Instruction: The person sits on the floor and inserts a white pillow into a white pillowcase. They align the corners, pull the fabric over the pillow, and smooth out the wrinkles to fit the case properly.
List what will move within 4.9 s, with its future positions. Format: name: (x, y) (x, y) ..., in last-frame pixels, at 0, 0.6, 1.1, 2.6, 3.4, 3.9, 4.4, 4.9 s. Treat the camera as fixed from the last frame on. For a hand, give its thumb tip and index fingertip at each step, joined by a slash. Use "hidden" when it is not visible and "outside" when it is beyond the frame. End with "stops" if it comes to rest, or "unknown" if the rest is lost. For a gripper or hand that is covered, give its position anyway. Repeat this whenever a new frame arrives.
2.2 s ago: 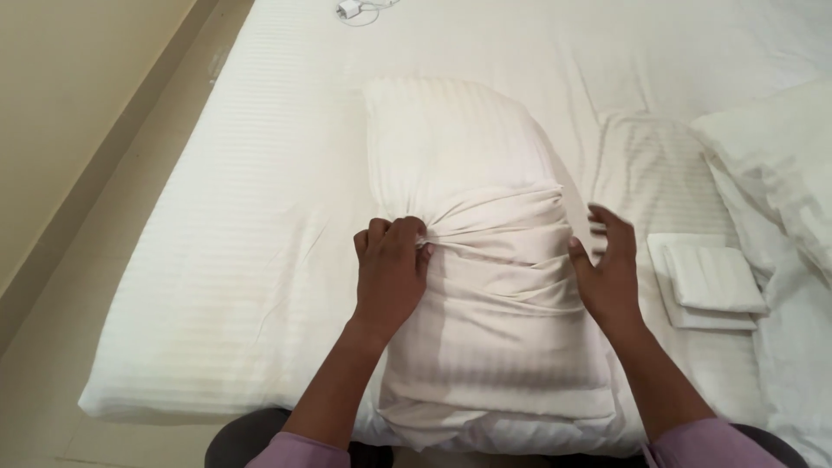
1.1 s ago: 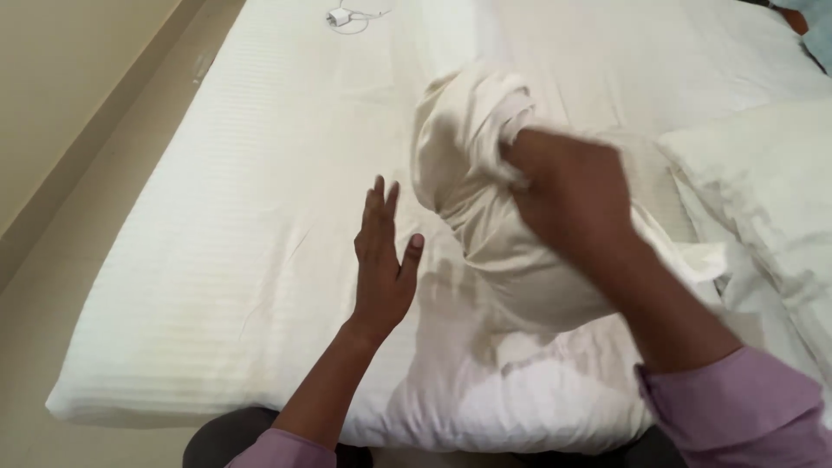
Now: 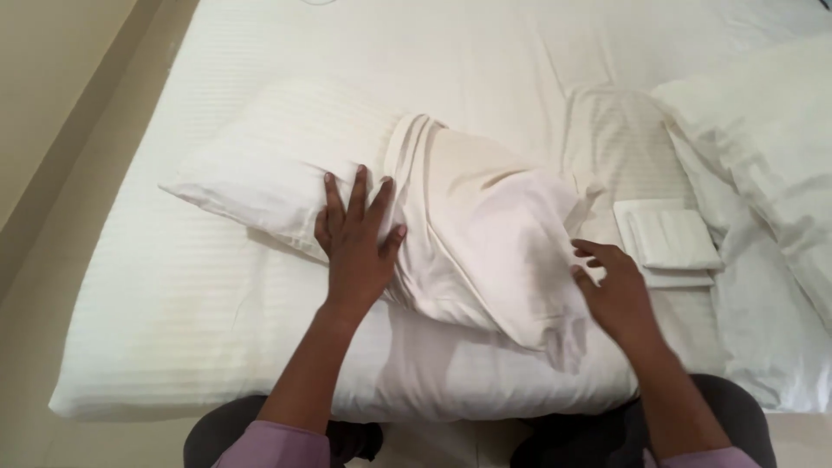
white pillowcase: (487, 234) (486, 240) (504, 243) (486, 246) (483, 252) (473, 252) (498, 264) (507, 263)
left hand: (401, 228)/(387, 182) (413, 242)/(386, 182) (411, 232)/(380, 180) (398, 222)/(365, 182) (386, 219)/(365, 195) (384, 216)/(362, 233) (384, 214)/(362, 228) (381, 216)/(363, 224)
right hand: (574, 267)/(574, 242) (579, 303)/(592, 303) (659, 267)/(664, 270) (576, 300)/(583, 294) (587, 281)/(586, 281) (564, 245)/(573, 207) (643, 232)/(635, 221) (668, 250)/(666, 245)

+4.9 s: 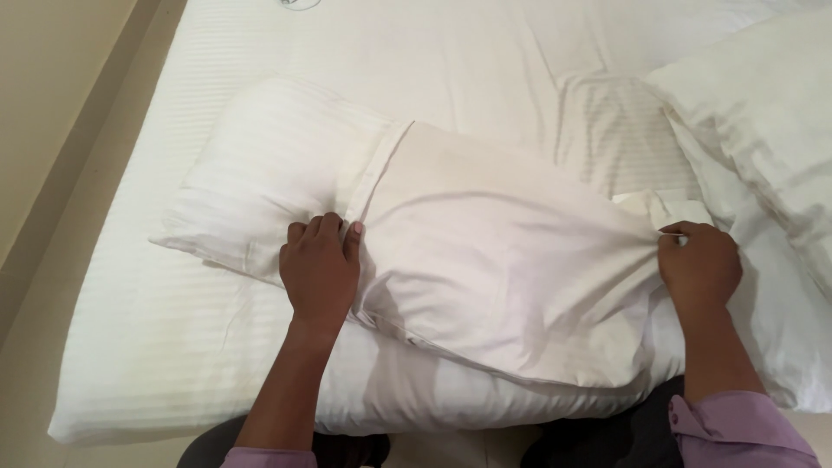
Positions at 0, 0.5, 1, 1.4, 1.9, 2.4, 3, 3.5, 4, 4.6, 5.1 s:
white striped pillow: (276, 175) (265, 172) (268, 169) (267, 167) (270, 168) (270, 168) (276, 169) (271, 170) (269, 174) (283, 185) (259, 189)
white pillowcase: (501, 260) (488, 249) (488, 252) (488, 253) (492, 254) (488, 255) (493, 258) (488, 263) (484, 264) (496, 276) (491, 276)
left hand: (358, 225)/(341, 234) (356, 225)/(334, 204) (354, 224)/(334, 203) (351, 223)/(332, 201) (336, 226)/(337, 201) (339, 233)/(332, 200) (339, 234)/(332, 202) (348, 230)/(337, 215) (335, 239)/(339, 244) (333, 229)/(319, 216) (314, 211)/(351, 159)
right hand: (667, 239)/(665, 233) (497, 347)/(513, 316) (503, 371)/(518, 363) (526, 383)/(531, 366) (522, 387)/(535, 367) (523, 291)/(533, 282) (572, 309)/(581, 307) (570, 256)/(573, 243) (574, 192)/(567, 185) (605, 198)/(604, 201) (553, 240)/(561, 234)

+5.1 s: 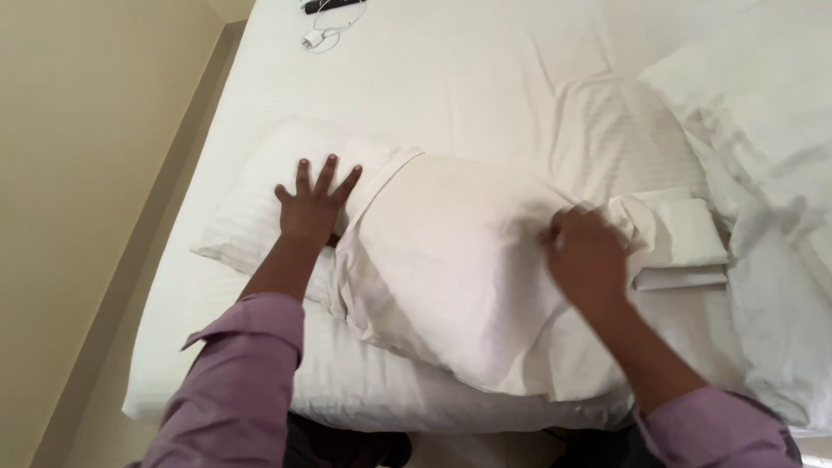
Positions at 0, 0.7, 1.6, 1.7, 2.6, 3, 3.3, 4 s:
white striped pillow: (279, 195) (267, 191) stops
left hand: (327, 213)/(358, 167) (317, 214)/(353, 167) (326, 243)/(351, 166) stops
right hand: (542, 238)/(554, 233) (490, 286)/(511, 293) (421, 412)/(415, 351) (432, 403)/(419, 351) (472, 373)/(476, 390) (504, 400)/(486, 396) (477, 307)/(492, 301) (488, 281)/(507, 286)

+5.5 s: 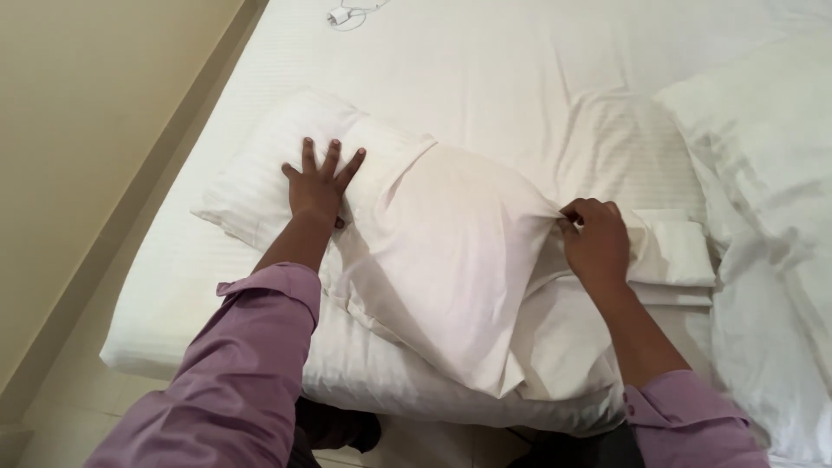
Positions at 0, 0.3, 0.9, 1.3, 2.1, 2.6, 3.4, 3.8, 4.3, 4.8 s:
white striped pillow: (286, 169) (285, 168) (286, 167) (285, 169) (291, 164) (285, 164) (295, 169) (302, 172) (308, 176) (303, 163)
white pillowcase: (481, 266) (483, 269) (479, 267) (480, 269) (479, 261) (478, 260) (484, 258) (498, 258) (502, 249) (489, 250)
left hand: (340, 222)/(363, 148) (340, 224)/(361, 148) (335, 219)/(360, 149) (337, 222)/(362, 147) (339, 220)/(363, 144) (332, 213)/(362, 143) (336, 211)/(364, 144) (335, 207)/(358, 153) (328, 260)/(346, 200) (302, 225)/(315, 200)
right hand: (561, 221)/(564, 218) (587, 229)/(590, 227) (544, 212)/(550, 197) (567, 207)/(570, 201) (482, 290)/(504, 297) (453, 329)/(472, 333) (485, 340)/(505, 336) (442, 381)/(438, 327) (506, 312)/(487, 278) (506, 331)/(499, 321)

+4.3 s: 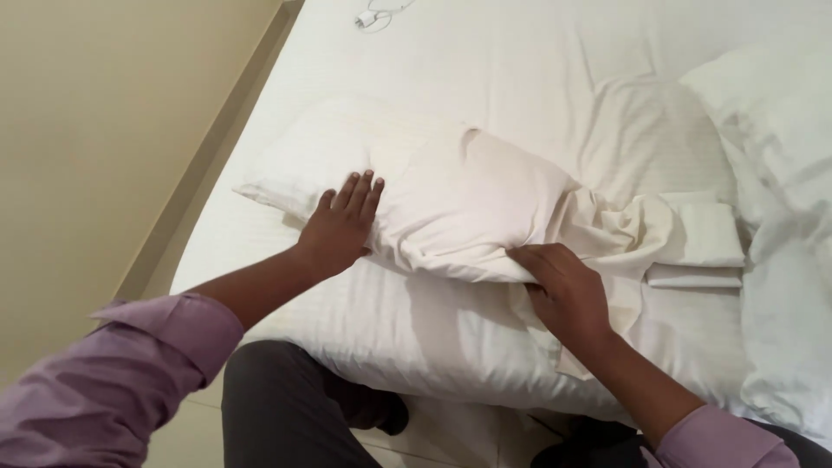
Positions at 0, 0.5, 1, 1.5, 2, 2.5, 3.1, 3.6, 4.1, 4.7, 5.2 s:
white striped pillow: (341, 159) (336, 147) (338, 150) (332, 148) (321, 153) (319, 150) (317, 151) (322, 165) (322, 166) (349, 203) (315, 191)
white pillowcase: (526, 224) (513, 225) (512, 235) (511, 246) (510, 253) (510, 254) (507, 259) (501, 262) (503, 264) (509, 271) (498, 267)
left hand: (360, 241)/(376, 183) (336, 209)/(347, 185) (316, 212)/(333, 190) (343, 191)/(346, 191) (376, 195)/(384, 181) (368, 205)/(368, 199) (373, 212)/(375, 198) (369, 233)/(366, 237) (359, 247)/(358, 249) (425, 154)/(444, 145) (383, 163)/(406, 142)
right hand: (531, 285)/(511, 251) (532, 303)/(525, 293) (530, 340)/(526, 330) (498, 279)/(513, 277) (483, 285)/(502, 287) (500, 297)/(516, 297) (518, 253)/(528, 255) (557, 196)/(583, 170) (538, 209)/(549, 194) (536, 219)/(552, 199) (562, 198)/(571, 203)

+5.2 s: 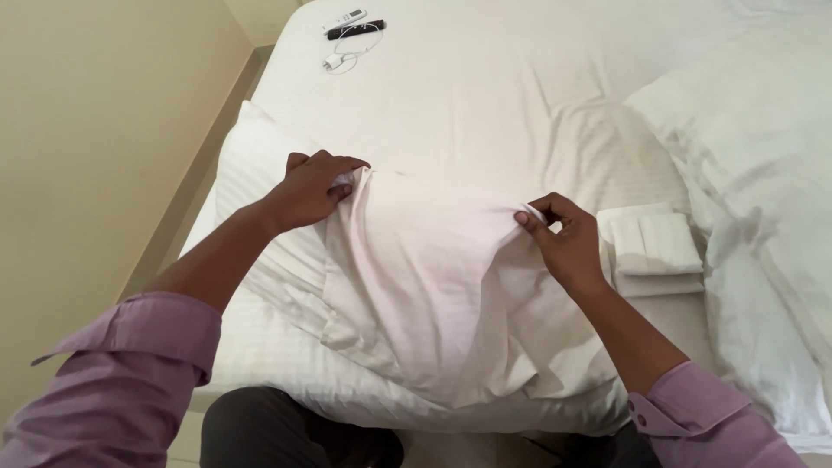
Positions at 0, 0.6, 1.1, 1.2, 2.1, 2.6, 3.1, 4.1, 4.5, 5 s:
white striped pillow: (279, 221) (271, 208) (270, 209) (271, 209) (254, 211) (234, 211) (231, 206) (286, 197) (299, 192) (300, 195)
white pillowcase: (462, 286) (455, 288) (455, 289) (456, 288) (442, 292) (426, 293) (435, 285) (446, 282) (458, 271) (456, 270)
left hand: (346, 191)/(368, 170) (342, 186)/(360, 173) (346, 185)/(357, 177) (346, 186)/(357, 178) (334, 195)/(347, 184) (327, 202)/(337, 195) (324, 200)/(331, 191) (352, 250)/(366, 227) (347, 269)/(359, 242) (341, 282)/(343, 274)
right hand: (516, 216)/(525, 220) (555, 217)/(563, 234) (535, 213)/(538, 192) (522, 218)/(525, 201) (548, 221)/(547, 226) (511, 230)/(514, 196) (517, 215)/(520, 212) (487, 244)/(479, 219) (389, 381)/(384, 320) (424, 345)/(404, 312)

